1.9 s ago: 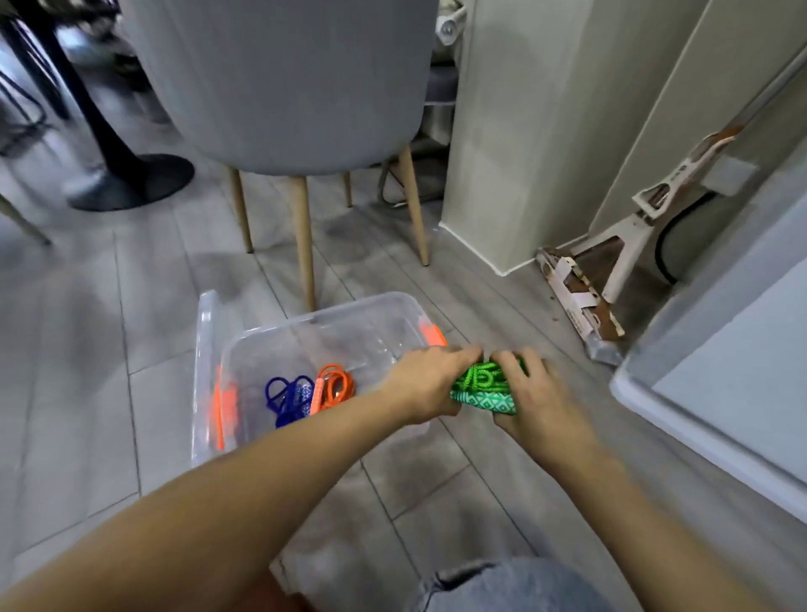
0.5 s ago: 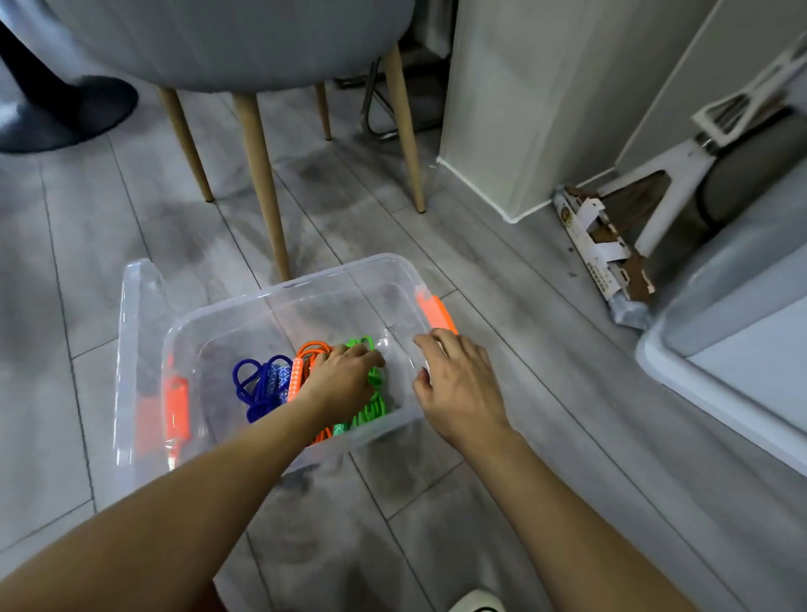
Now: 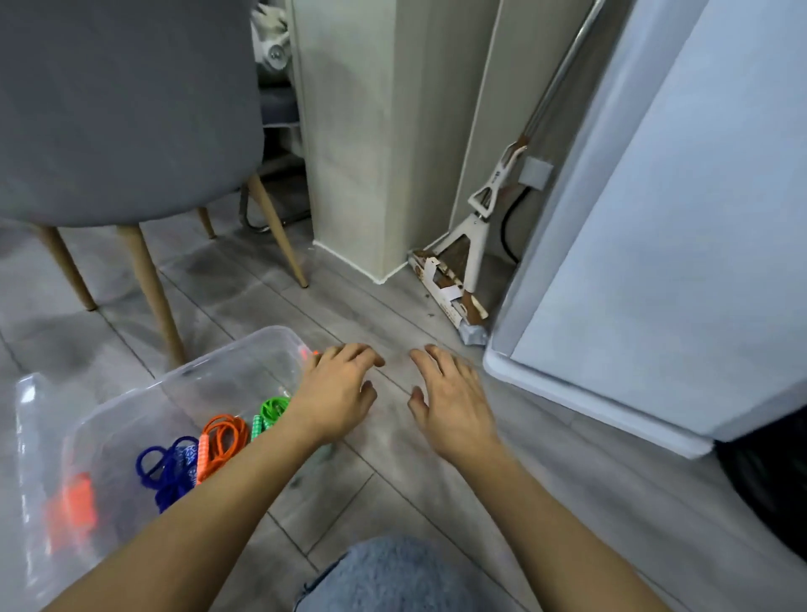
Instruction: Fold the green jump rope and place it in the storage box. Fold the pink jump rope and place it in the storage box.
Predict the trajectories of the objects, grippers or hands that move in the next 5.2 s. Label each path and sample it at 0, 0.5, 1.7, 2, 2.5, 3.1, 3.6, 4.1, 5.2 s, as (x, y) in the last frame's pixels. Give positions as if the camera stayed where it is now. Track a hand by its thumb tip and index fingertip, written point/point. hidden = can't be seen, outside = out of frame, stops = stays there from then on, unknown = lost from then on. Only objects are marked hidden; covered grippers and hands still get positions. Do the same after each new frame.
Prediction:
left hand: (373, 381)/(385, 355) (594, 368)/(611, 341) outside outside outside (640, 611)/(645, 609) outside/(542, 592) outside/(574, 588) outside
right hand: (415, 389)/(413, 352) (647, 386)/(653, 334) outside outside outside outside outside outside outside

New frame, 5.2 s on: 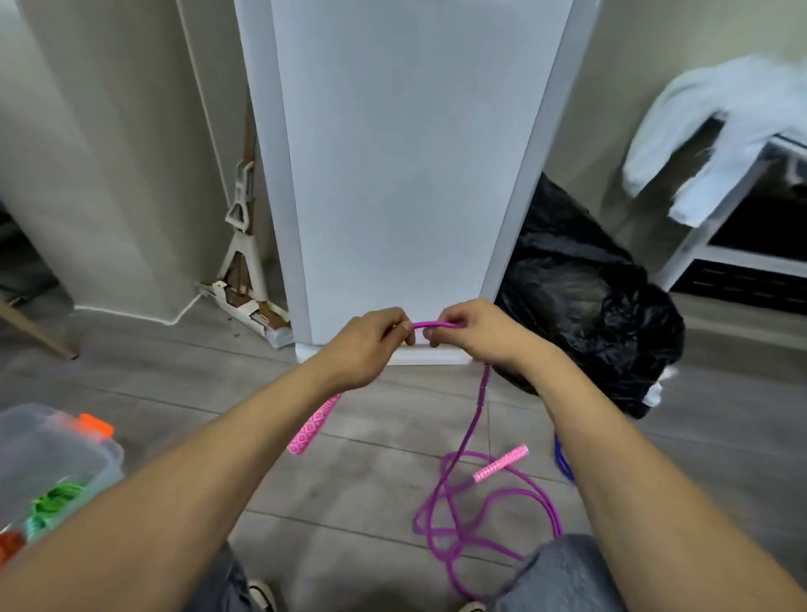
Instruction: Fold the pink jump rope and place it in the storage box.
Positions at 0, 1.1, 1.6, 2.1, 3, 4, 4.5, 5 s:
pink jump rope: (469, 435) (400, 286) (356, 321) (347, 321) (349, 335) (376, 323) (365, 298) (305, 278)
left hand: (407, 322)/(409, 344) (294, 272)/(314, 279) (350, 290)/(364, 294) (356, 296)/(361, 302) (323, 284)/(329, 294) (393, 314)/(392, 342) (362, 287)/(358, 321) (284, 279)/(297, 290)
right hand: (427, 331)/(433, 345) (437, 296)/(424, 313) (375, 301)/(375, 299) (369, 314)/(354, 311) (403, 301)/(400, 320) (402, 304)/(398, 325) (392, 301)/(389, 324) (442, 290)/(431, 314)

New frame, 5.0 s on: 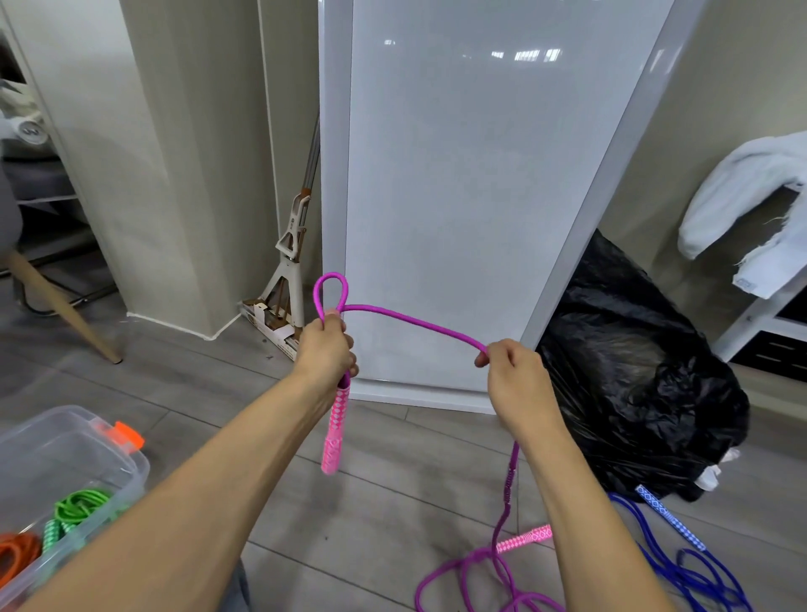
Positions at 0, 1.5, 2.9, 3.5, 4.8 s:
pink jump rope: (359, 322) (348, 359) (418, 354) (348, 333) (346, 337)
left hand: (333, 316)/(345, 329) (331, 296)/(340, 306) (419, 351)/(416, 363) (345, 315)/(354, 318) (347, 309)/(351, 307)
right hand: (492, 345)/(478, 368) (434, 411)/(442, 435) (442, 356)/(438, 377) (473, 352)/(468, 352) (406, 373)/(403, 394)

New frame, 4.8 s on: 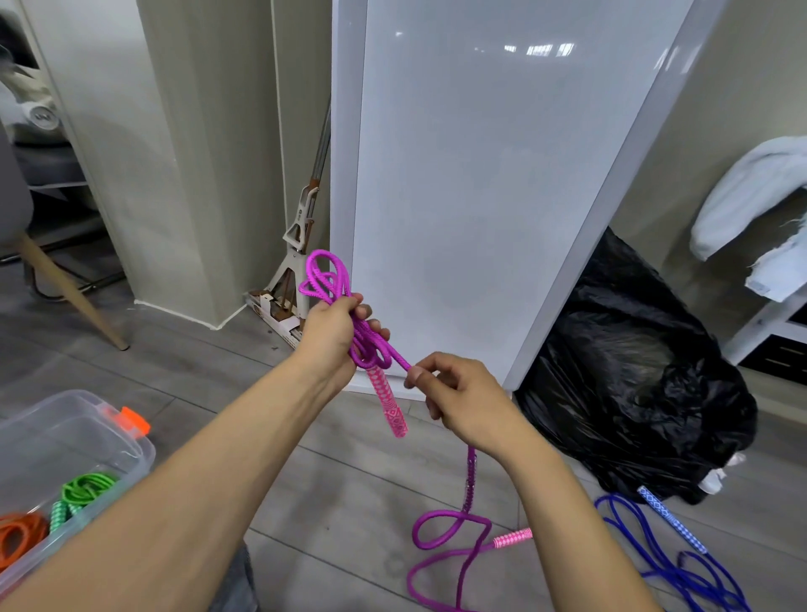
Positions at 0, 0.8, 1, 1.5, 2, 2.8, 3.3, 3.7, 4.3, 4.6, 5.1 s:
pink jump rope: (353, 328) (406, 342) (429, 347) (394, 322) (370, 313) (355, 327) (408, 348) (391, 336) (342, 298) (404, 333) (431, 352)
left hand: (355, 301)/(359, 299) (418, 331)/(428, 328) (438, 352)/(445, 357) (394, 306)/(405, 313) (373, 302)/(383, 306) (363, 315)/(368, 316) (416, 338)/(428, 344) (399, 322)/(408, 326) (352, 297)/(357, 301) (414, 331)/(419, 332) (441, 353)/(448, 356)
right hand: (412, 366)/(409, 386) (445, 353)/(443, 375) (445, 348)/(438, 365) (418, 412)/(426, 388) (476, 446)/(481, 414) (503, 353)/(480, 355) (433, 354)/(432, 354) (431, 355)/(429, 363) (466, 379)/(467, 401) (465, 354)/(454, 369) (456, 350)/(447, 366)

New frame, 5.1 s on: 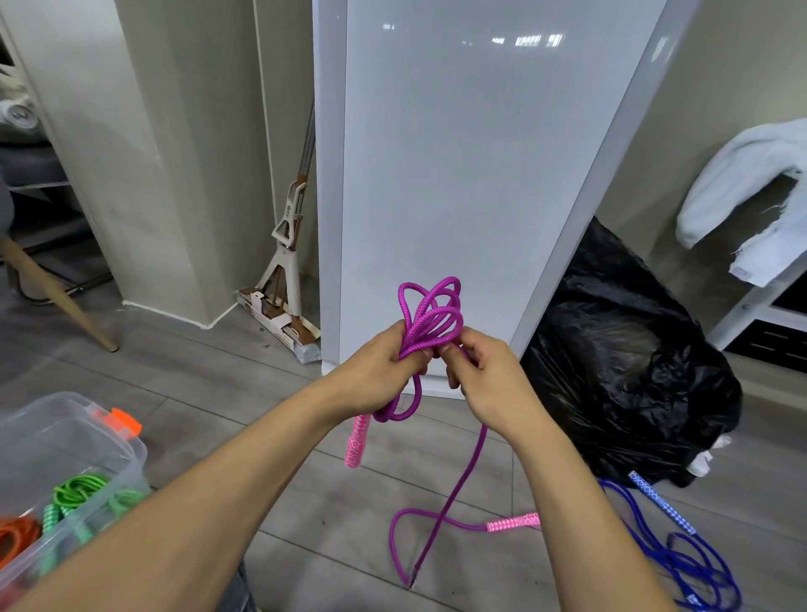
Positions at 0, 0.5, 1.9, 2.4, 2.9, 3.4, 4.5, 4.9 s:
pink jump rope: (419, 343) (401, 339) (364, 329) (326, 311) (366, 318) (416, 345) (330, 318) (378, 332)
left hand: (428, 344)/(435, 346) (417, 338)/(416, 341) (372, 316)/(377, 317) (331, 295)/(335, 297) (376, 309)/(379, 306) (423, 348)/(434, 350) (339, 300)/(342, 303) (395, 307)/(400, 327)
right hand: (444, 340)/(435, 356) (448, 341)/(437, 357) (410, 351)/(412, 354) (403, 384)/(397, 395) (442, 350)/(429, 368) (430, 350)/(423, 372) (468, 344)/(460, 346) (432, 341)/(426, 344)

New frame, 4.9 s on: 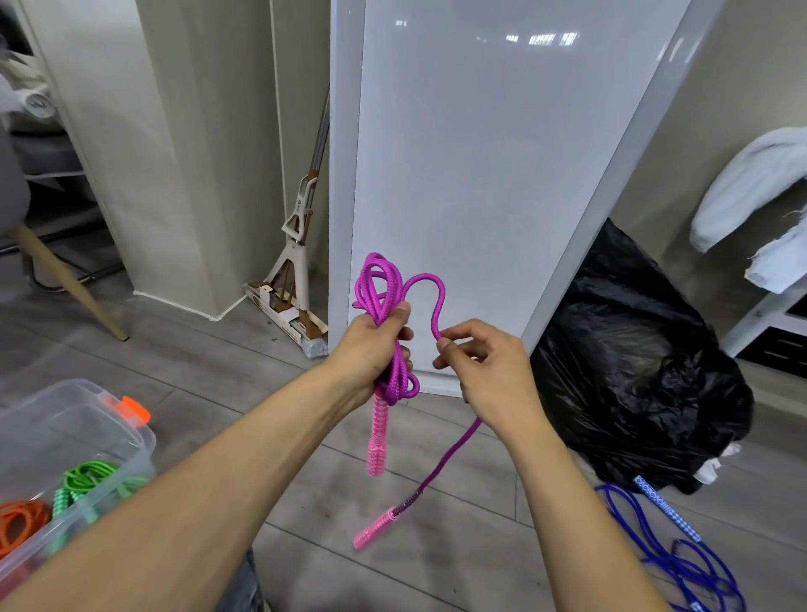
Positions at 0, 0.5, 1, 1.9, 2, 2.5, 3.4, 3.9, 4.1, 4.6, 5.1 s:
pink jump rope: (390, 328) (382, 323) (327, 289) (378, 341) (403, 365) (476, 403) (444, 351) (442, 360) (437, 338) (416, 332) (474, 429)
left hand: (407, 303)/(411, 323) (396, 308)/(398, 315) (346, 278)/(345, 286) (364, 356)/(366, 346) (368, 381)/(373, 357) (448, 408)/(458, 402) (419, 361)/(419, 344) (449, 359)/(454, 349) (430, 331)/(435, 321) (404, 321)/(401, 310) (466, 422)/(474, 400)
right hand: (443, 339)/(437, 341) (418, 352)/(419, 371) (443, 382)/(449, 411) (460, 347)/(462, 354) (447, 353)/(452, 357) (490, 358)/(485, 360) (422, 337)/(437, 368) (446, 332)/(450, 361) (460, 329)/(443, 354) (447, 376)/(431, 396) (486, 355)/(487, 355)

